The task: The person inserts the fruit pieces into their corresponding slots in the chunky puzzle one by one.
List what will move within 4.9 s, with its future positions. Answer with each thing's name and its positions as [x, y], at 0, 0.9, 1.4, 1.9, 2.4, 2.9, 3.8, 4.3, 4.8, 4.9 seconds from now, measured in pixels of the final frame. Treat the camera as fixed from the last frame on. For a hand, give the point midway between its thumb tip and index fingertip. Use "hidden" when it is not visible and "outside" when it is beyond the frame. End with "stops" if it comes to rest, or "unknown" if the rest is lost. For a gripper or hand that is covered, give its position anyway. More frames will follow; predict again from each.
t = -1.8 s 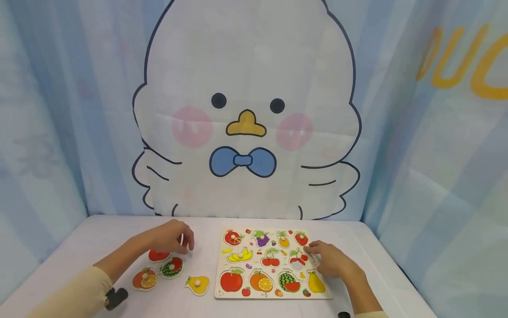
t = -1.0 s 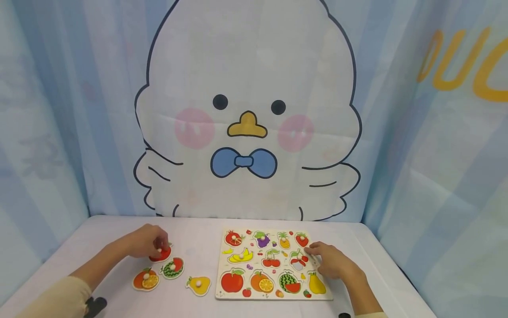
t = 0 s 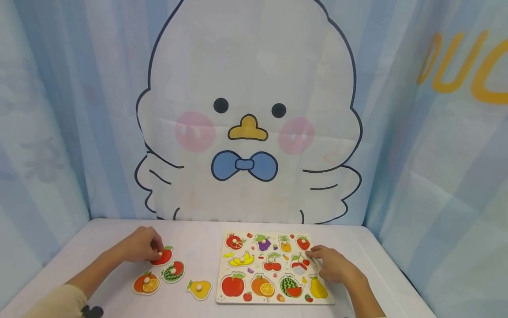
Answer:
red apple puzzle piece: [161, 256] [168, 253] [184, 257] [195, 261] [205, 269] [217, 278] [232, 285] stops
left hand: [164, 254] [173, 250] [189, 254] [200, 259] [210, 266] [220, 274] [236, 280] stops

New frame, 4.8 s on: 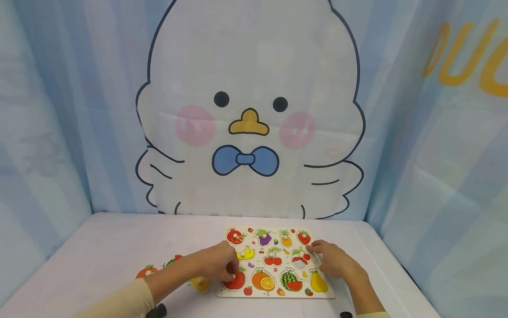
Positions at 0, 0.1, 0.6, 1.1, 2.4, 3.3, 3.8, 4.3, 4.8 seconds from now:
orange fruit puzzle piece: [146, 276] [146, 276] [146, 276] [146, 276] [147, 278] [147, 279] [154, 274] [175, 272] [195, 270]
left hand: [238, 277] [238, 277] [234, 268] [214, 264] [157, 273] [154, 273] [162, 268] [181, 267] [201, 265]

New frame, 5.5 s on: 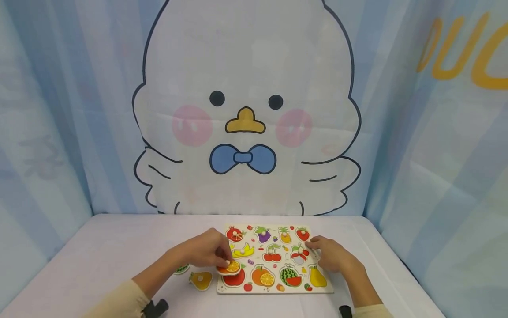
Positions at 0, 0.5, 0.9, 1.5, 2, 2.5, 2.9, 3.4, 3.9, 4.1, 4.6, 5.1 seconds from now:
orange fruit puzzle piece: [229, 268] [247, 273] [256, 277] [263, 278] stops
left hand: [233, 263] [252, 268] [261, 271] [267, 274] [267, 275] [268, 276] [268, 275] [251, 264] [222, 259] [209, 259] [191, 261] [185, 262]

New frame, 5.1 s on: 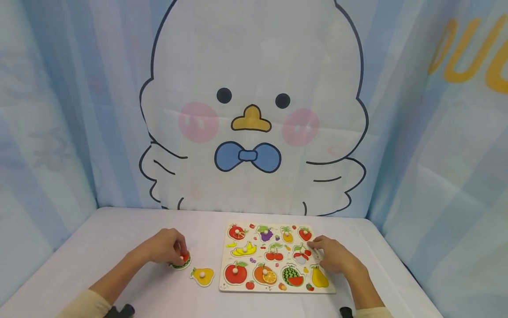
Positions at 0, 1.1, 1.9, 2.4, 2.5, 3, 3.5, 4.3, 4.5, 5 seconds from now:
watermelon puzzle piece: [180, 260] [196, 255] [234, 250] [256, 257] [261, 261] [281, 273] [292, 277] stops
left hand: [188, 258] [200, 255] [237, 250] [260, 255] [264, 258] [283, 269] [293, 273] stops

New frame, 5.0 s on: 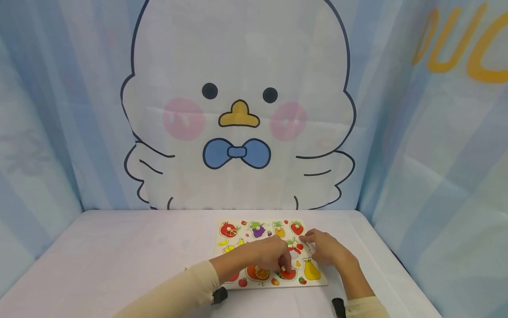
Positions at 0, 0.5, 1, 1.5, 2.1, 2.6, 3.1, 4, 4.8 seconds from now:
yellow pear puzzle piece: [195, 276] [195, 276] [195, 276] [195, 276] [196, 276] [195, 273] [213, 267] [276, 263] hidden
left hand: [286, 270] [278, 263] [226, 259] [202, 273] [199, 274] [199, 271] [218, 263] [278, 259] unknown

